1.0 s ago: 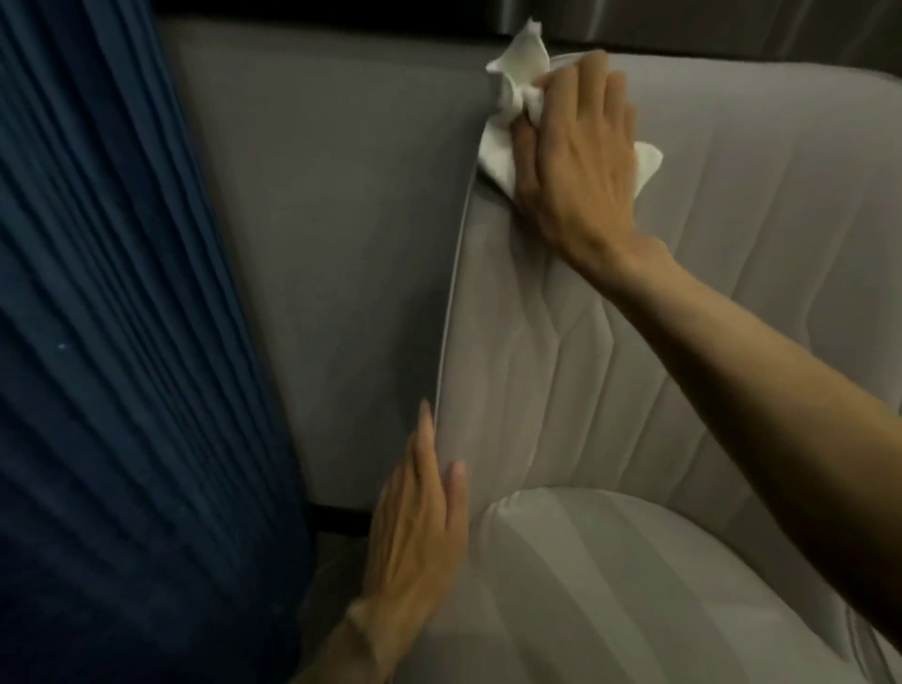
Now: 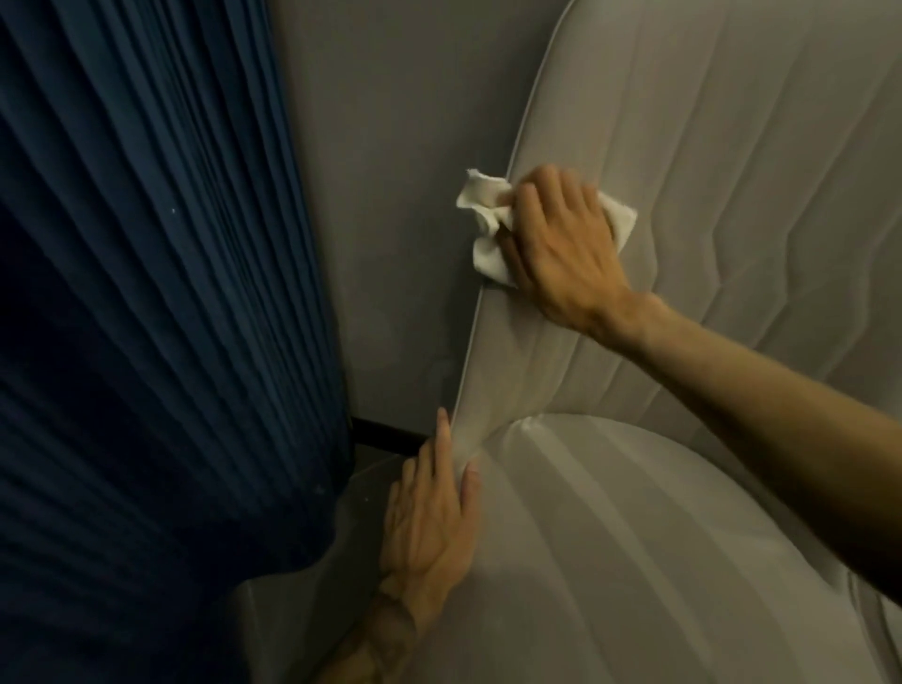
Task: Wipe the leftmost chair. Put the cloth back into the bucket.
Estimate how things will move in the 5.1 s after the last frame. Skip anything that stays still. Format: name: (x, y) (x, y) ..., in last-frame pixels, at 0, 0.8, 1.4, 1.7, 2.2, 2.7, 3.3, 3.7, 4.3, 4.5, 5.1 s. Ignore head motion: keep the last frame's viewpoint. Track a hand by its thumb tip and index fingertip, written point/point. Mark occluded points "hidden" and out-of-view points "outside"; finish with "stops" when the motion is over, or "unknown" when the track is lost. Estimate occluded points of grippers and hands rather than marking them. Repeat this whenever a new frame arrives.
white cloth: (528, 226) (496, 284) (460, 491) (437, 563) outside hidden hidden hidden hidden hidden hidden
left hand: (473, 463)/(442, 405) (467, 468)/(441, 415) (424, 508)/(433, 481) (399, 586)/(404, 549) outside unknown
right hand: (500, 231)/(522, 216) (476, 277)/(492, 266) (445, 484)/(460, 486) (414, 561)/(429, 562) outside unknown

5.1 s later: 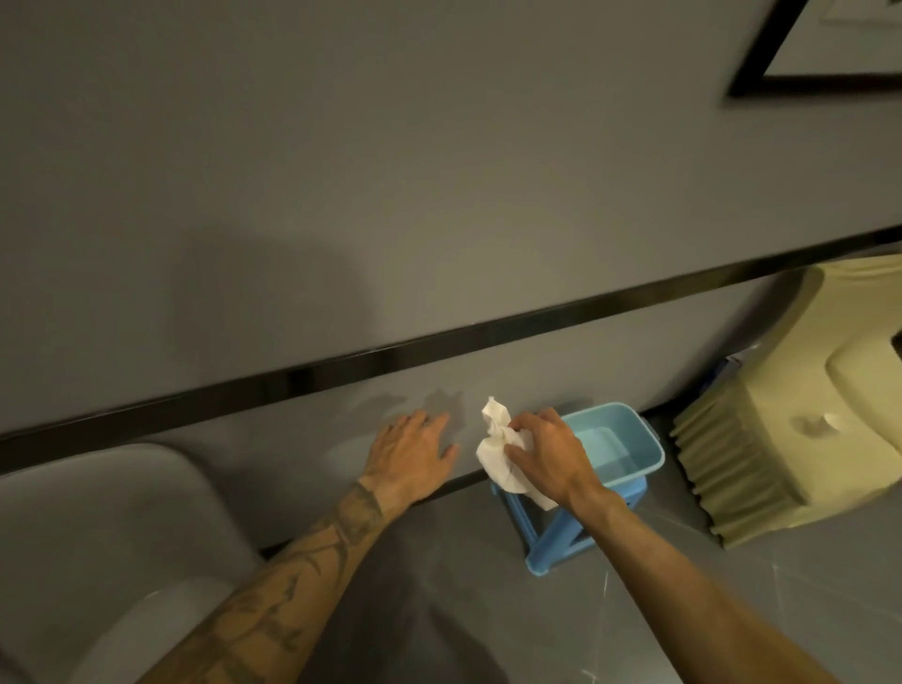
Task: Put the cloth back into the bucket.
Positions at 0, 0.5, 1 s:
white cloth: (505, 451) (619, 420) (580, 451)
left hand: (457, 440)/(444, 410) (567, 430)/(545, 414) (533, 469)/(519, 456)
right hand: (508, 448)/(510, 431) (626, 422)/(619, 409) (583, 447)/(575, 441)

